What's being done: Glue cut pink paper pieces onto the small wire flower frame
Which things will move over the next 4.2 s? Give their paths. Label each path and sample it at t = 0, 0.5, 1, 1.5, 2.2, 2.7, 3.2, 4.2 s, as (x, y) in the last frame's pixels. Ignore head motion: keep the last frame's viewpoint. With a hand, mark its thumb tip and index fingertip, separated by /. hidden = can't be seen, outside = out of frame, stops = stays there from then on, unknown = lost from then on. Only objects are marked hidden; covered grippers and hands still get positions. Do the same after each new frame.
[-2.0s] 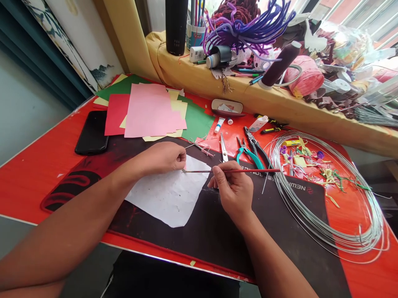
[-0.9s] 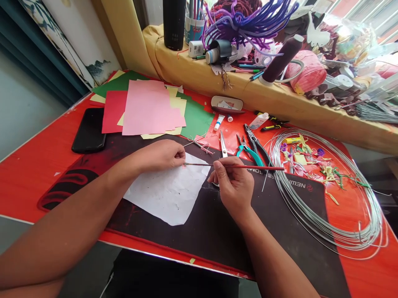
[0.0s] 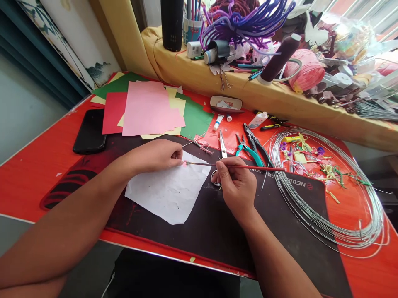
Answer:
thin red paintbrush: (236, 166) (236, 166) (235, 165) (234, 165) (240, 164) (237, 167) (235, 165) (280, 165)
right hand: (218, 163)/(218, 168) (217, 162)/(217, 168) (219, 161)/(219, 166) (218, 161)/(218, 166) (221, 161)/(221, 166) (220, 164)/(220, 170) (220, 162)/(220, 167) (247, 155)/(246, 160)

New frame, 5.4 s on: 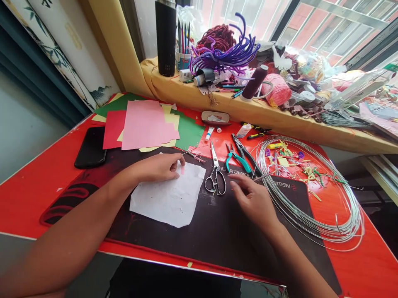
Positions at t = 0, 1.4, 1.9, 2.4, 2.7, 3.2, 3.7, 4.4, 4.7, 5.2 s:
small pink paper piece: (182, 171) (182, 171) (181, 174) (188, 177) (197, 178) (198, 181) (197, 179) (198, 176) stops
left hand: (176, 174)/(182, 167) (175, 163)/(180, 160) (175, 162)/(179, 162) (176, 164)/(179, 162) (193, 169)/(190, 167) (197, 182)/(194, 181) (197, 181)/(194, 181) (197, 175)/(193, 175) stops
right hand: (232, 183)/(228, 178) (189, 169)/(183, 172) (187, 173)/(181, 173) (188, 175)/(188, 178) (198, 177)/(198, 180) (200, 181)/(199, 184) (199, 182)/(198, 183) (201, 180)/(200, 181) (201, 180)/(201, 183) (202, 179)/(202, 184)

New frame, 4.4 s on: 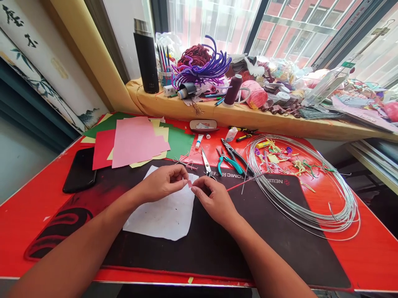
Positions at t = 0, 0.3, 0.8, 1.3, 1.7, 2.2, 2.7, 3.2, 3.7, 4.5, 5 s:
small pink paper piece: (190, 184) (190, 184) (191, 184) (191, 185) (192, 184) (192, 183) (212, 170) (210, 169) (205, 173) (201, 174) (198, 177)
left hand: (188, 183)/(185, 184) (189, 182)/(185, 184) (189, 183)/(185, 184) (188, 185)/(184, 186) (187, 181)/(185, 182) (176, 158)/(167, 165) (163, 148)/(155, 156) (175, 160)/(178, 154) (176, 162)/(176, 158) (181, 162)/(176, 160) (178, 166)/(175, 165)
right hand: (193, 187)/(192, 189) (193, 187)/(193, 191) (194, 186)/(195, 191) (195, 185)/(195, 190) (195, 184)/(196, 190) (194, 183)/(197, 190) (213, 169)/(213, 175) (210, 170)/(211, 177) (206, 173)/(208, 180) (205, 175)/(205, 181) (201, 178)/(203, 185)

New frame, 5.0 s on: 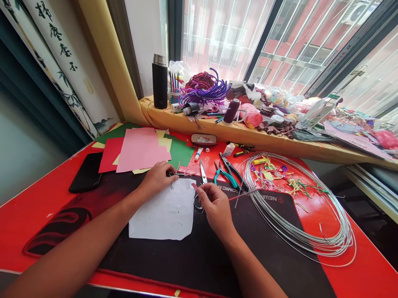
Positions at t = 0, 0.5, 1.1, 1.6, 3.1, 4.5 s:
small pink paper piece: (194, 186) (193, 187) (195, 185) (196, 184) (198, 186) (202, 186)
small wire flower frame with pink petals: (180, 174) (179, 172) (178, 163) (184, 177) (190, 185) (193, 181)
left hand: (176, 175)/(174, 175) (179, 171)/(174, 169) (175, 169)/(176, 161) (187, 181)/(178, 178) (200, 184)/(191, 186) (195, 180)/(185, 183)

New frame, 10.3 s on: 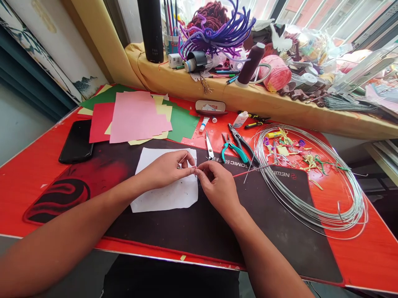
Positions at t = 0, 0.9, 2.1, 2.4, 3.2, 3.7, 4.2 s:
small wire flower frame with pink petals: (190, 167) (191, 167) (190, 166) (191, 167) (189, 165) (193, 184) (189, 183)
left hand: (199, 169)/(192, 167) (197, 168)/(195, 165) (197, 168)/(196, 165) (197, 167)/(197, 165) (193, 168)/(191, 161) (192, 188)/(197, 173) (191, 179)/(190, 172)

